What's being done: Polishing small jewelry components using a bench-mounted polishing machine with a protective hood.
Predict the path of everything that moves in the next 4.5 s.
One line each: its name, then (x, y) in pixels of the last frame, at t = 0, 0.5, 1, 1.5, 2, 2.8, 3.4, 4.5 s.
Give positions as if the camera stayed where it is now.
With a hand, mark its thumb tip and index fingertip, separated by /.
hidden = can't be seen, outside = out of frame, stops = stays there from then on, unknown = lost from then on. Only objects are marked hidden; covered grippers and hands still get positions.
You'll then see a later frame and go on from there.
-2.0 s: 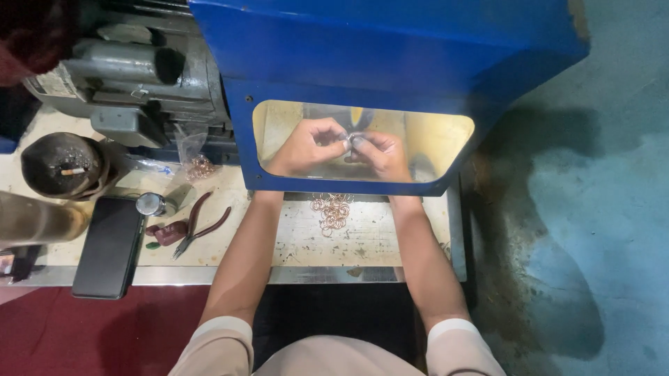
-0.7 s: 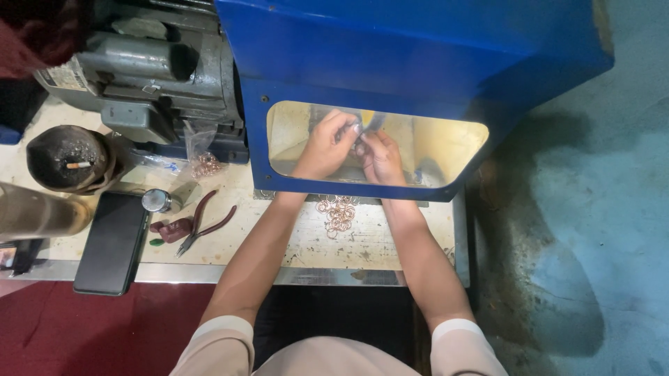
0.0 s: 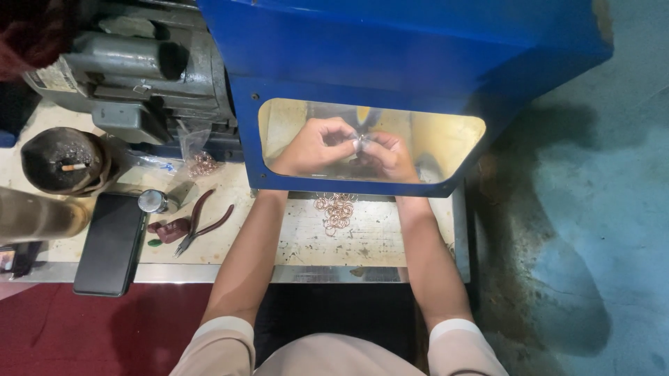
small metal ring: (361, 142) (357, 126) (354, 118) (359, 126) (364, 129) (353, 127) (364, 136) (360, 128)
left hand: (360, 143)/(364, 141) (357, 126)/(358, 122) (353, 118)/(356, 116) (360, 124)/(360, 119) (367, 131)/(372, 127) (348, 126)/(351, 120) (359, 136)/(363, 130) (360, 129)/(364, 125)
right hand: (359, 143)/(360, 142) (359, 127)/(361, 131) (352, 127)/(357, 127) (363, 130)/(365, 133) (366, 132)/(366, 138) (356, 131)/(357, 137) (364, 137)/(364, 137) (365, 133)/(361, 139)

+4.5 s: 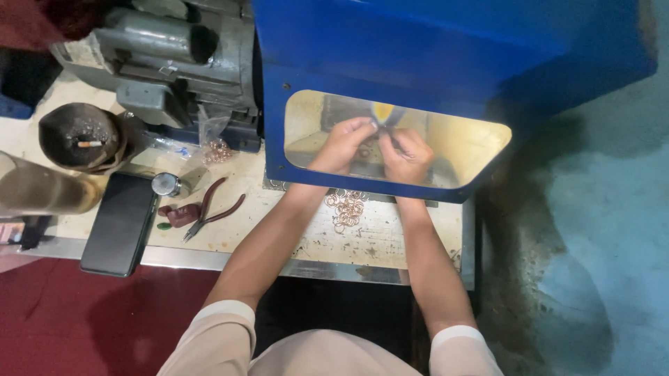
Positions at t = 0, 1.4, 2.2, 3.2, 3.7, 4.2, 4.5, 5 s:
left hand: (378, 126)/(382, 123) (379, 124)/(377, 116) (376, 133)/(376, 124) (376, 125)/(379, 121) (370, 133)/(377, 133) (374, 124)/(373, 119) (375, 122)/(374, 117) (373, 123)/(368, 114)
right hand: (383, 130)/(380, 136) (379, 127)/(376, 131) (380, 133)/(381, 132) (382, 128)/(376, 131) (372, 138)/(374, 136) (372, 129)/(373, 130) stops

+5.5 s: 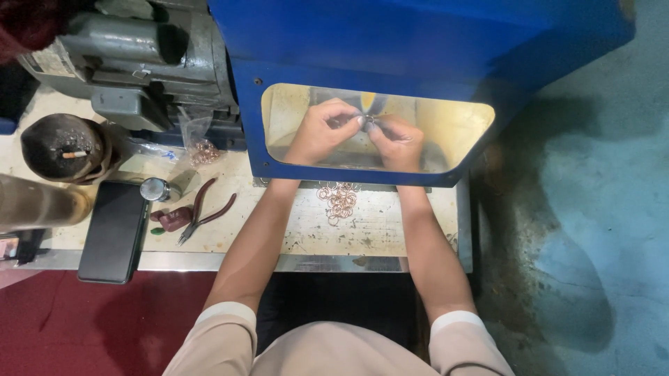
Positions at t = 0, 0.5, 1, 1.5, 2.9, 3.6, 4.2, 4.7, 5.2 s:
small metal ring: (367, 119) (361, 113) (363, 113) (364, 116) (362, 114) (293, 93) hidden hidden hidden
small metal ring: hidden hidden hidden hidden hidden hidden (333, 188) (357, 122) (360, 117)
left hand: (364, 120)/(365, 115) (361, 113)/(363, 106) (364, 110)/(368, 105) (359, 117)/(361, 111) (365, 110)/(365, 105) (296, 82)/(302, 80) (308, 85)/(312, 92) (357, 122)/(357, 111) (361, 118)/(362, 112)
right hand: (364, 122)/(366, 124) (362, 115)/(361, 121) (367, 115)/(366, 121) (363, 119)/(361, 121) (363, 113)/(364, 121) (322, 194)/(336, 178) (327, 182)/(340, 185) (359, 121)/(360, 127) (360, 123)/(361, 131)

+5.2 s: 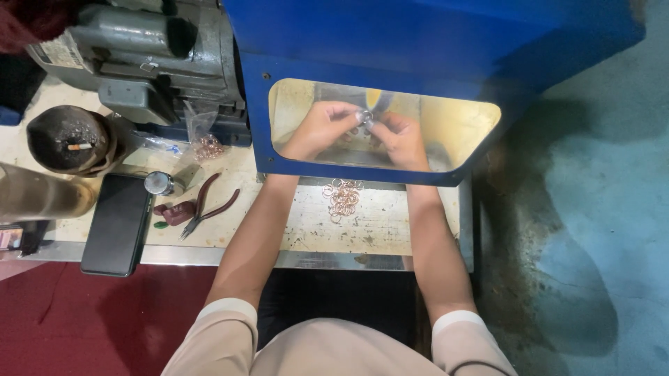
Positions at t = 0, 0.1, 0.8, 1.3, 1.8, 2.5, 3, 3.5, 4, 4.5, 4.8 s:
right hand: (364, 122)/(366, 129) (366, 117)/(367, 121) (363, 120)/(369, 127) (376, 114)/(377, 121) (372, 113)/(374, 116) (373, 115)/(374, 114) (371, 115)/(372, 114) (366, 119)/(367, 115) (363, 110)/(365, 108) (367, 110)/(369, 108) (368, 111)/(372, 111)

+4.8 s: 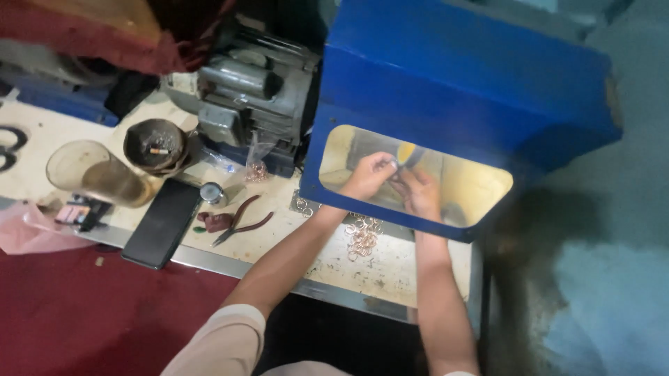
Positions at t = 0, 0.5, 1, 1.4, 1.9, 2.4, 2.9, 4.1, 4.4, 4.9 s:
left hand: (400, 164)/(399, 160) (397, 163)/(400, 157) (390, 166)/(393, 161) (394, 167)/(399, 163) (395, 161)/(398, 159) (387, 159)/(386, 154) (392, 167)/(389, 155) (399, 164)/(401, 160) (394, 158)/(398, 156) (398, 168)/(400, 165)

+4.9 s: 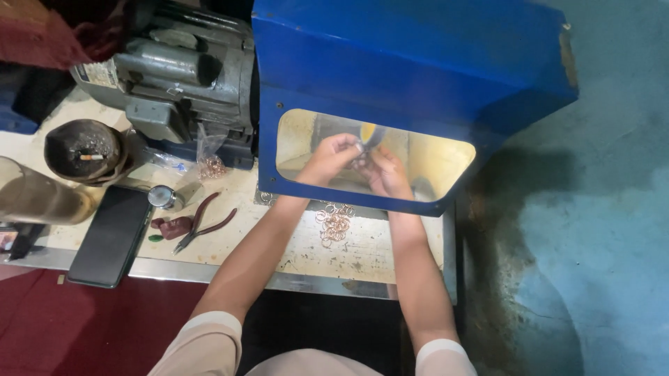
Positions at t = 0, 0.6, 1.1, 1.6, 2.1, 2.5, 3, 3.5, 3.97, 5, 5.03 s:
small metal ring: (362, 147) (359, 149) (358, 147) (359, 148) (357, 151) (359, 143) (361, 149) (358, 145) (339, 132) hidden hidden
left hand: (364, 148)/(366, 144) (359, 151)/(363, 148) (360, 146)/(366, 143) (359, 151)/(364, 149) (355, 152)/(363, 148) (360, 148)/(364, 143) (360, 151)/(360, 147) (357, 145)/(357, 142) (342, 133)/(341, 128) (356, 150)/(359, 144) (357, 150)/(360, 145)
right hand: (366, 149)/(370, 149) (359, 153)/(369, 152) (355, 149)/(360, 153) (357, 150)/(362, 153) (356, 152)/(360, 154) (362, 149)/(364, 151) (360, 151)/(360, 153) (354, 152)/(356, 152) (341, 202)/(341, 188) (357, 156)/(359, 158) (358, 155)/(360, 158)

